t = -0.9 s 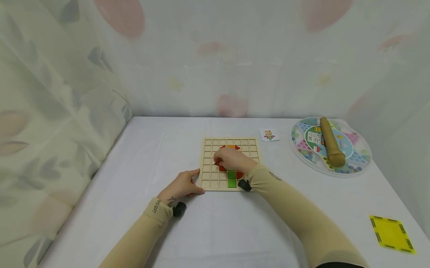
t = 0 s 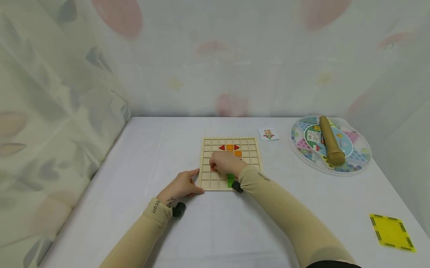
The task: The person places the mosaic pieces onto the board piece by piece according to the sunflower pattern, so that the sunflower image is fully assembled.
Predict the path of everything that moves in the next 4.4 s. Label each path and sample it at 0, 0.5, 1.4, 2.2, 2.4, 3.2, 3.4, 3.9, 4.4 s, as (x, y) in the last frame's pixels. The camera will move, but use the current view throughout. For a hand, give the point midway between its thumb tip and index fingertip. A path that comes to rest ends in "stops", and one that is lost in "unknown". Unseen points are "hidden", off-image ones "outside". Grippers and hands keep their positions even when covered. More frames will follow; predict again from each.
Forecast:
red quarter-circle mosaic piece: hidden hidden (270, 185) (270, 184) (264, 174) (222, 174) stops
right hand: (209, 170) (215, 166) (258, 169) (266, 186) (261, 179) (218, 173) stops

